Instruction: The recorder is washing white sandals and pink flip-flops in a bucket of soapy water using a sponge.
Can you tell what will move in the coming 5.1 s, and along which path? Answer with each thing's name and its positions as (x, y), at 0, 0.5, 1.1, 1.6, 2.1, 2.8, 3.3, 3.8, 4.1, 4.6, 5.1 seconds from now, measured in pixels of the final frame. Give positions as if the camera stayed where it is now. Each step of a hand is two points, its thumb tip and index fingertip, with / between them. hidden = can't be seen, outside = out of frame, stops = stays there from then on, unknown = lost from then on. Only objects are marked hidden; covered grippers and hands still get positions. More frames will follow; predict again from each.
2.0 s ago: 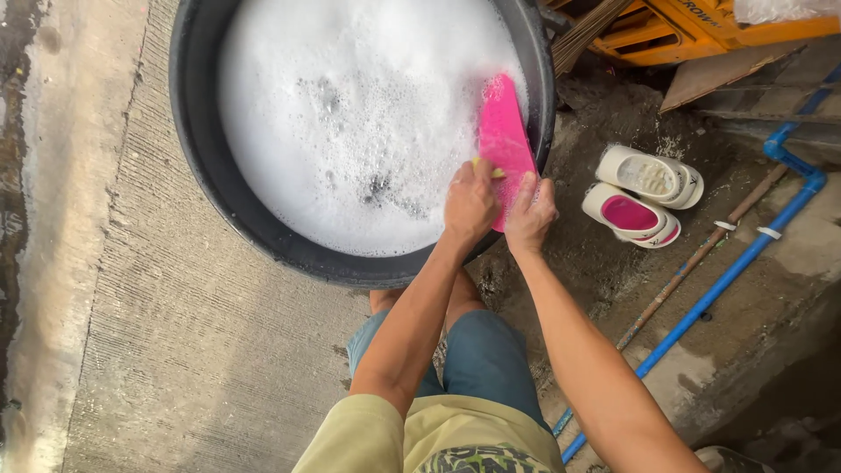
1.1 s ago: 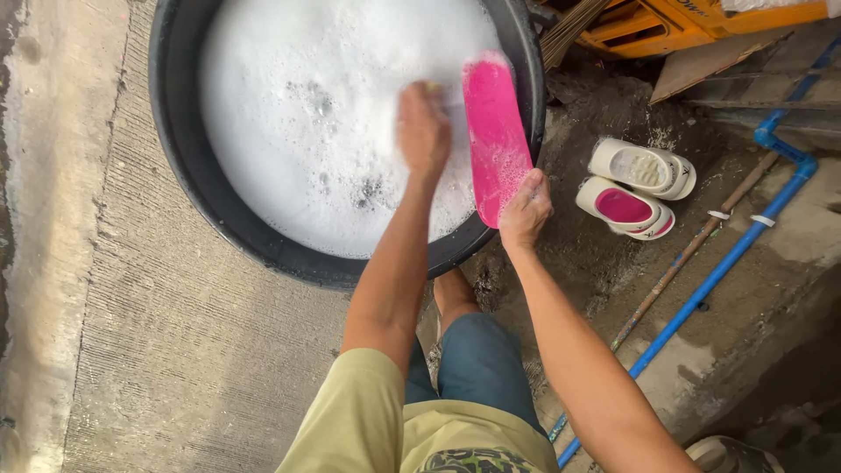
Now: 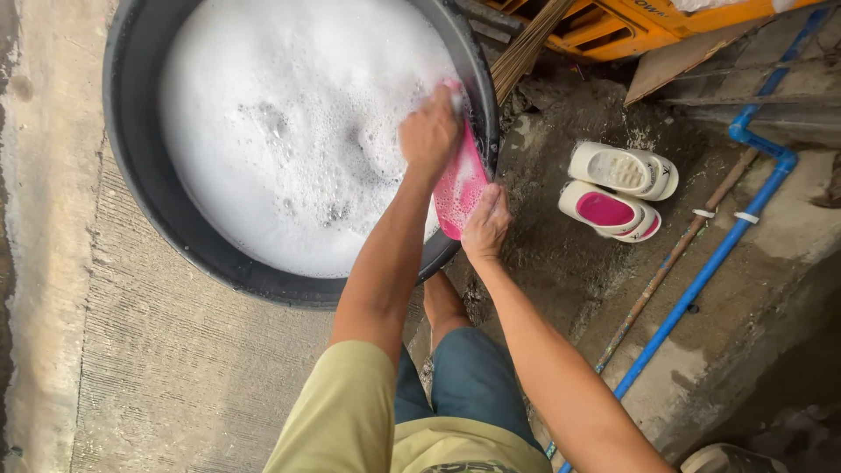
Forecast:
pink insole: (461, 168) (462, 165) (459, 141) (457, 136) (456, 141) (459, 131) (459, 128) (463, 150) (459, 134) (462, 147) (466, 129)
yellow sponge: hidden hidden hidden hidden (377, 99) hidden hidden hidden hidden hidden (420, 205)
left hand: (471, 102)/(460, 109) (458, 106)/(444, 113) (479, 161)/(466, 159) (497, 179)/(473, 191) (390, 83)/(370, 105) (490, 175)/(472, 167) (493, 150)/(476, 155) (461, 134)/(452, 138) (461, 186)/(464, 174) (450, 122)/(443, 138) (449, 181)/(446, 180)
right hand: (492, 184)/(479, 189) (490, 185)/(478, 196) (491, 183)/(479, 191) (463, 187)/(485, 181) (499, 183)/(491, 181) (501, 182)/(485, 185) (495, 182)/(486, 183) (494, 179)/(486, 178) (496, 180)/(485, 185) (489, 182)/(481, 187) (501, 184)/(497, 191)

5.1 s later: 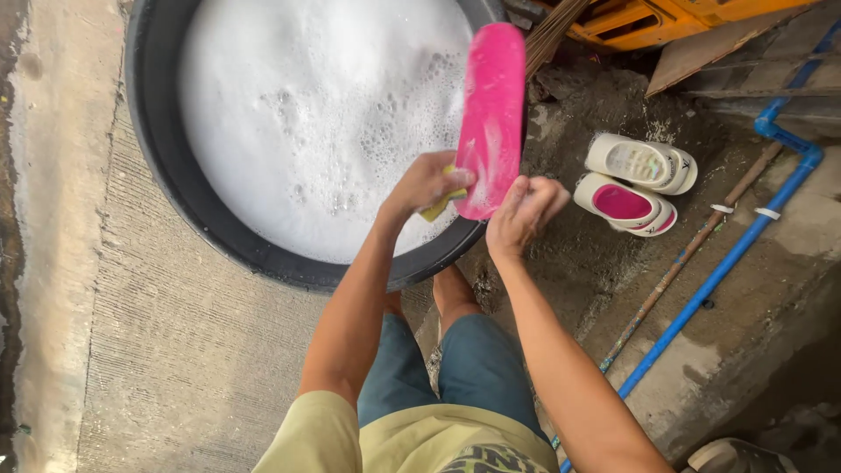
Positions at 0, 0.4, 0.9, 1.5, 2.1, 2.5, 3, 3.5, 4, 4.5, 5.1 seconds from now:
pink insole: (491, 122) (498, 191) (517, 195) (518, 227) (489, 227) (490, 237) (486, 243) (500, 230) (490, 235) (484, 239) (494, 243)
yellow sponge: (443, 198) (455, 198) (470, 198) (489, 198) (477, 199) (489, 196) (504, 192) hidden hidden hidden hidden
left hand: (473, 174)/(470, 174) (479, 161)/(470, 152) (445, 150)/(436, 155) (509, 218)/(481, 199) (486, 196)/(472, 203) (502, 168)/(492, 173) (491, 158)/(497, 175) (497, 223)/(496, 215) (492, 234)/(483, 217) (491, 232)/(488, 220) (532, 178)/(523, 171)
right hand: (526, 178)/(521, 186) (482, 215)/(498, 157) (492, 206)/(545, 175) (512, 225)/(535, 204) (489, 212)/(509, 202) (496, 221)/(505, 219) (512, 195)/(528, 199) (523, 204)/(557, 202) (529, 203)/(560, 204) (524, 209)/(558, 209) (530, 210)/(551, 209)

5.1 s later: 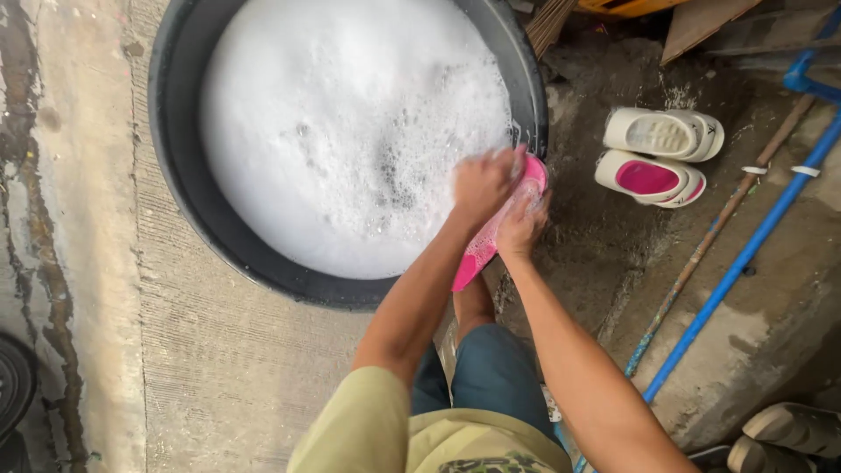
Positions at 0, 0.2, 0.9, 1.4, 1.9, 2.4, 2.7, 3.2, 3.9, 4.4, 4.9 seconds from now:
pink insole: (495, 226) (501, 218) (498, 225) (509, 208) (501, 215) (440, 212) (443, 213) (450, 214) (446, 243) (430, 267) (435, 278)
yellow sponge: hidden hidden hidden hidden hidden (424, 221) (407, 218) (378, 213) (412, 171) hidden hidden
left hand: (522, 156)/(513, 150) (509, 190)/(500, 180) (539, 136)/(522, 153) (538, 122)/(526, 134) (531, 136)/(515, 145) (418, 199)/(420, 219) (392, 192)/(383, 190) (369, 196)/(376, 211) (428, 187)/(426, 194) (393, 164)/(397, 178) (411, 186)/(411, 195)
right hand: (527, 188)/(549, 183) (532, 189)/(555, 183) (527, 190)/(553, 184) (531, 187)/(543, 178) (500, 188)/(546, 173) (451, 183)/(479, 161) (434, 165)/(439, 179) (467, 157)/(416, 166) (440, 185)/(408, 215) (427, 206)/(396, 233) (429, 211)/(399, 236)

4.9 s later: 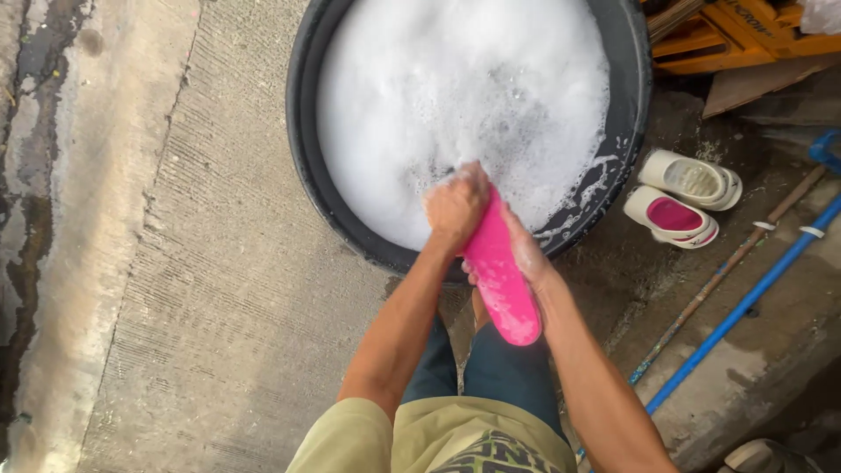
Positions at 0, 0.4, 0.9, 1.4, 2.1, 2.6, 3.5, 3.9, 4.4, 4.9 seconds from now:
pink insole: (498, 261) (496, 258) (489, 193) (536, 191) (511, 226) (500, 243) (496, 239) (487, 229) (478, 146) (513, 177)
left hand: (483, 174)/(477, 184) (454, 135)/(446, 143) (418, 184)/(417, 187) (413, 163)/(412, 187) (491, 191)/(484, 183) (481, 162)/(470, 172) (474, 154)/(465, 167) (471, 149)/(463, 164) (439, 185)/(438, 194) (404, 182)/(409, 205)
right hand: (510, 195)/(467, 217) (510, 200)/(460, 222) (479, 143)/(489, 135) (585, 134)/(505, 144) (532, 170)/(482, 169) (528, 206)/(479, 211) (517, 188)/(477, 196) (510, 177)/(473, 183) (460, 161)/(489, 118) (548, 116)/(479, 134)

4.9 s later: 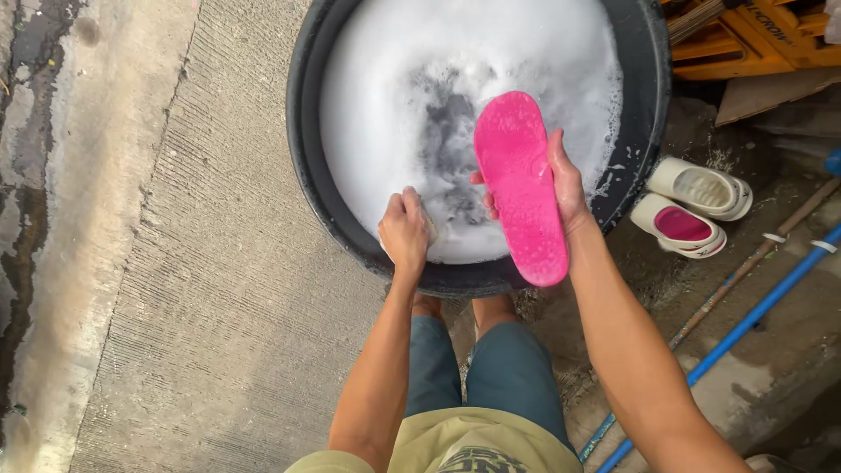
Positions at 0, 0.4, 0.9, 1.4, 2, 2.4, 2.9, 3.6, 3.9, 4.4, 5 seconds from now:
pink insole: (522, 188) (521, 204) (521, 218) (527, 215) (510, 195) (486, 197) (512, 250) (525, 238) (525, 207) (503, 185) (535, 135)
yellow sponge: hidden hidden (470, 185) (443, 193) hidden hidden hidden hidden hidden hidden (456, 202)
left hand: (408, 188)/(412, 210) (431, 171)/(438, 201) (462, 167)/(456, 186) (418, 159)/(431, 185) (502, 200)/(494, 209) (522, 195)/(509, 198) (499, 150)/(489, 166) (529, 198)/(512, 206) (539, 211)/(527, 212) (419, 154)/(413, 171) (447, 173)/(451, 179)
right hand: (560, 127)/(487, 143) (556, 150)/(483, 162) (550, 174)/(493, 189) (567, 181)/(499, 179) (541, 178)/(495, 177) (523, 188)/(491, 194) (521, 210)/(480, 230) (547, 199)/(491, 208) (558, 185)/(496, 200) (508, 181)/(480, 179) (521, 155)/(499, 147)

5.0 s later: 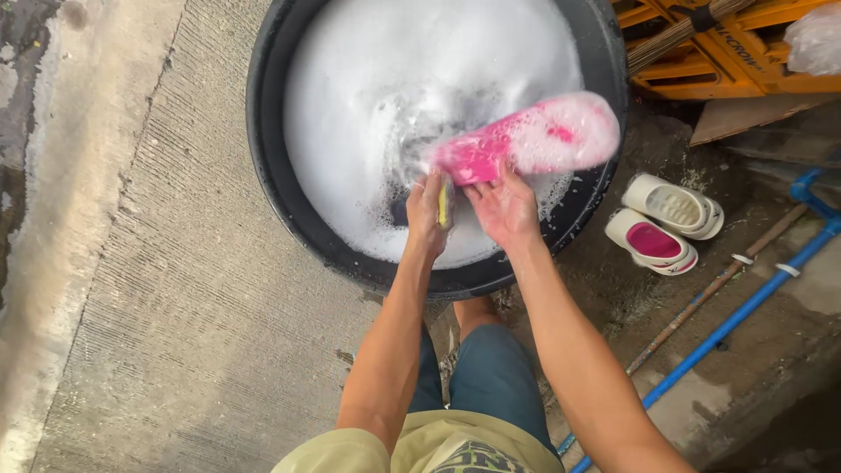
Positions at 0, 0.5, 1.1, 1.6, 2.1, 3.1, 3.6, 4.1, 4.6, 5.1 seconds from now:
pink insole: (523, 141) (491, 199) (470, 150) (489, 164) (487, 191) (492, 255) (501, 254) (493, 257) (485, 258) (485, 257)
yellow sponge: (443, 202) (431, 172) (412, 213) (403, 213) (411, 205) (487, 204) (492, 214) (484, 213) hidden hidden
left hand: (436, 173)/(439, 180) (442, 144)/(439, 144) (414, 187)/(408, 195) (402, 183)/(400, 190) (427, 199)/(397, 189) (489, 166)/(472, 175) (508, 241)/(478, 194) (491, 218)/(474, 216) (488, 191)/(470, 193) (490, 192)/(470, 193)
right hand: (508, 159)/(488, 150) (508, 203)/(476, 173) (471, 171)/(481, 140) (507, 142)/(470, 139) (516, 155)/(466, 170) (517, 226)/(477, 220) (525, 217)/(485, 209) (515, 216)/(474, 212) (504, 223)/(466, 234) (506, 220)/(465, 234)

